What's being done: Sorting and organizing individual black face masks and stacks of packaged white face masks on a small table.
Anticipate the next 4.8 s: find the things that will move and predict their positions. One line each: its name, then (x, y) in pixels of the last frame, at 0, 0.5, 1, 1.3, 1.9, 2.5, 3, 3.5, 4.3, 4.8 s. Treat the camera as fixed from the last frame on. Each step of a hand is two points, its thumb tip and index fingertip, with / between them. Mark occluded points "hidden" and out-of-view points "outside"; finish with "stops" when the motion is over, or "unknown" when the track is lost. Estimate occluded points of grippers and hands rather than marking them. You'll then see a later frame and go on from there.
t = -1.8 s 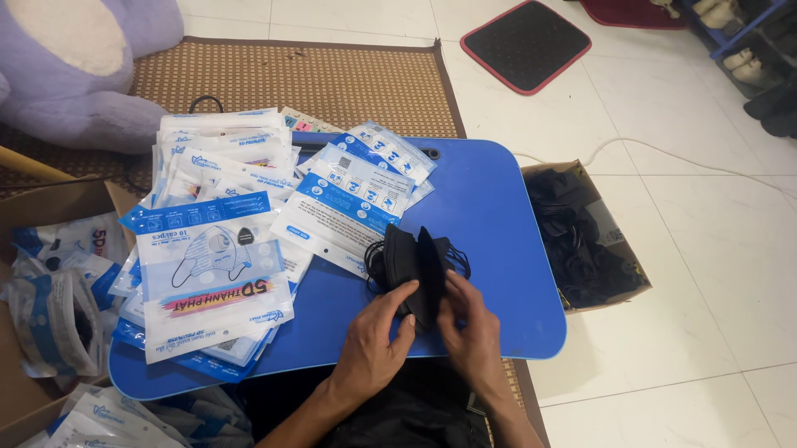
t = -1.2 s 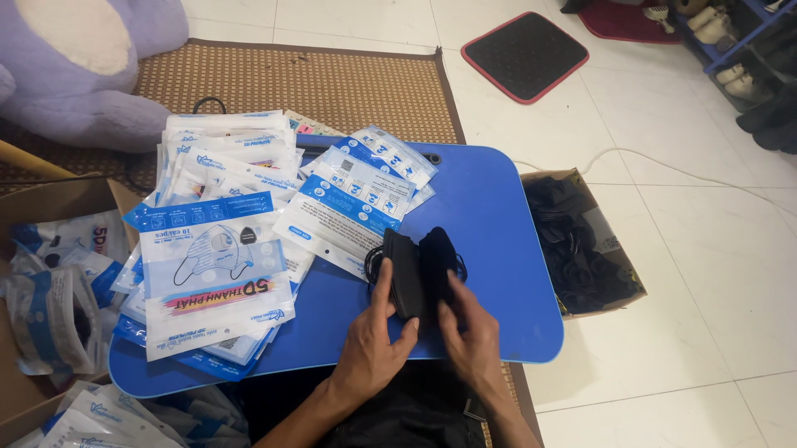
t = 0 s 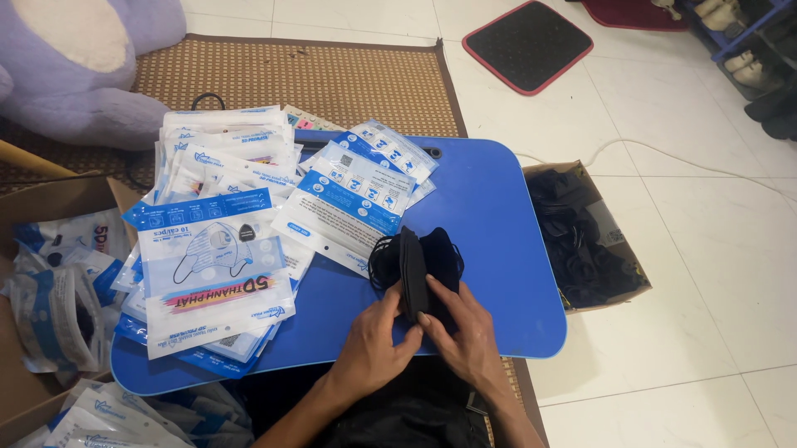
left hand: (419, 327)/(414, 277) (420, 317)/(421, 294) (419, 317)/(419, 291) (417, 317)/(417, 296) (418, 316)/(418, 290) (419, 318)/(419, 290) (419, 317)/(419, 289) (419, 317)/(420, 288) (417, 318)/(421, 292) (412, 316)/(414, 317)
right hand: (425, 315)/(429, 275) (414, 332)/(423, 284) (414, 333)/(423, 283) (415, 331)/(423, 283) (416, 328)/(423, 283) (417, 327)/(424, 281) (417, 325)/(424, 281) (418, 325)/(424, 280) (416, 327)/(425, 281) (451, 307)/(448, 278)

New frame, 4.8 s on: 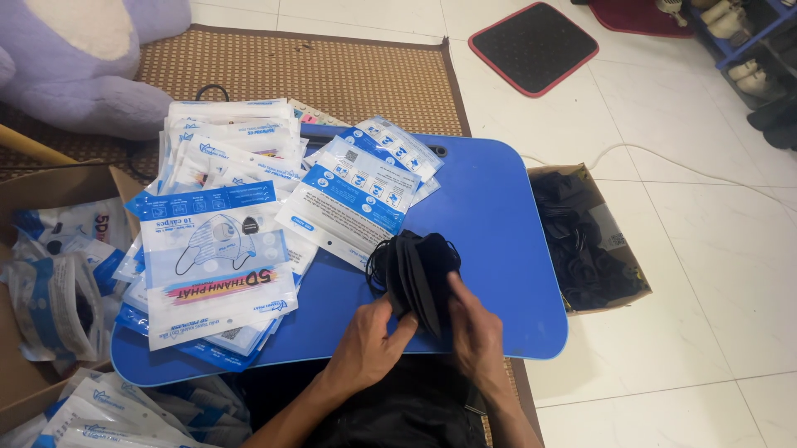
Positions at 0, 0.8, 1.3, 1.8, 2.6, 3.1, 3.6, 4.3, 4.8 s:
left hand: (415, 313)/(416, 314) (418, 313)/(418, 316) (420, 313)/(419, 315) (417, 315)/(407, 324) (414, 309)/(422, 304) (414, 309)/(404, 324) (411, 310)/(416, 315) (412, 310)/(405, 325) (418, 313)/(425, 293)
right hand: (453, 305)/(451, 276) (437, 313)/(442, 313) (434, 313)/(437, 296) (454, 309)/(455, 294) (422, 328)/(432, 287) (446, 312)/(463, 285) (414, 330)/(430, 291) (452, 310)/(455, 289) (424, 326)/(428, 289)

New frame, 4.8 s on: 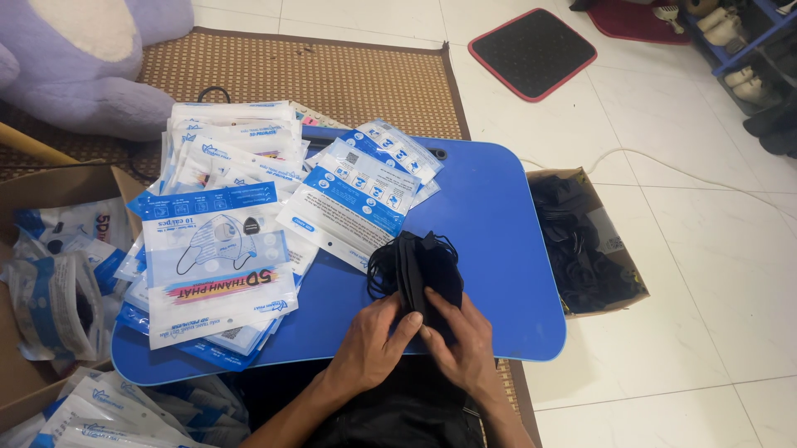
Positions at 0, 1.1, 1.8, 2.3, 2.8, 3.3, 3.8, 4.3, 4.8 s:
left hand: (418, 314)/(424, 294) (419, 318)/(414, 318) (421, 319)/(421, 312) (421, 319)/(420, 313) (421, 318)/(420, 312) (421, 317)/(409, 324) (422, 322)/(426, 296) (416, 314)/(411, 325) (417, 313)/(407, 327)
right hand: (424, 326)/(428, 290) (429, 316)/(429, 288) (428, 315)/(428, 287) (429, 314)/(428, 288) (429, 314)/(429, 288) (451, 324)/(443, 284) (434, 328)/(420, 298) (418, 325)/(424, 285) (451, 312)/(448, 290)

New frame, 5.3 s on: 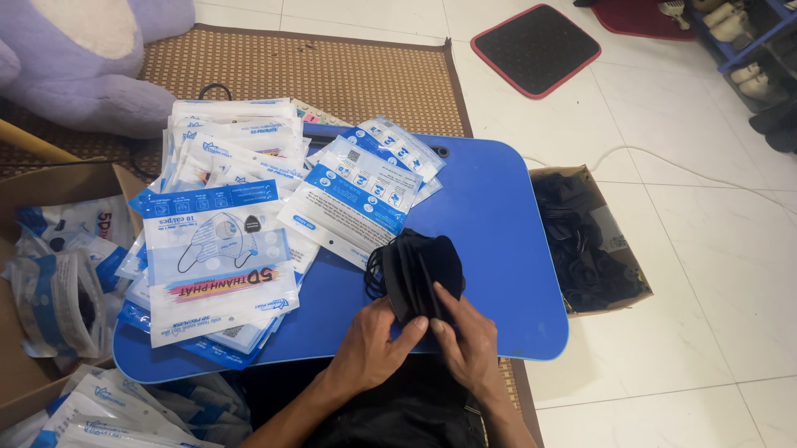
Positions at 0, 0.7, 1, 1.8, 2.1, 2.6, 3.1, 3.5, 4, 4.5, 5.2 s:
left hand: (423, 319)/(424, 309) (420, 317)/(408, 326) (421, 317)/(407, 326) (412, 311)/(404, 328) (420, 315)/(416, 323) (419, 314)/(413, 321) (415, 310)/(405, 327) (415, 312)/(408, 328) (415, 310)/(410, 324) (419, 310)/(409, 321) (398, 311)/(409, 335)
right hand: (438, 323)/(437, 286) (447, 307)/(459, 320) (440, 311)/(455, 316) (451, 311)/(449, 284) (431, 327)/(435, 287) (420, 327)/(431, 286) (438, 310)/(448, 317) (448, 310)/(467, 282) (441, 312)/(438, 296) (441, 315)/(437, 290) (418, 340)/(426, 282)

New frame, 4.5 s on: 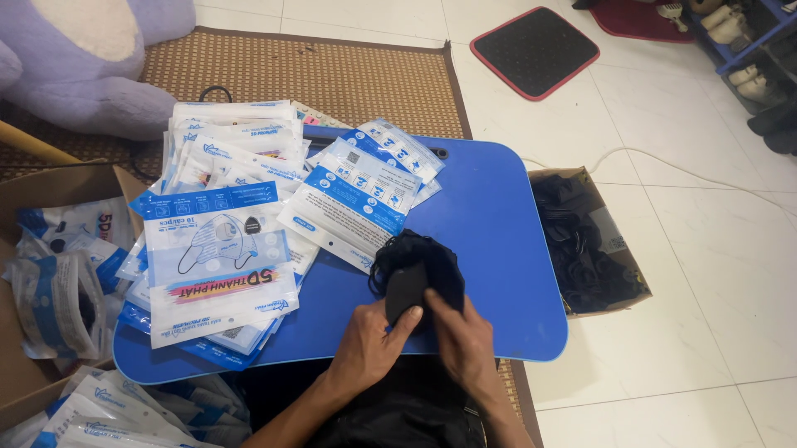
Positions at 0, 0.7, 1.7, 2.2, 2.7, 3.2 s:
left hand: (418, 312)/(408, 323) (397, 313)/(408, 337) (415, 320)/(412, 334) (417, 319)/(416, 328) (417, 319)/(421, 324) (409, 313)/(417, 289)
right hand: (440, 317)/(436, 292) (417, 342)/(425, 284) (442, 320)/(427, 290) (429, 323)/(427, 289) (431, 319)/(427, 288) (465, 309)/(492, 277)

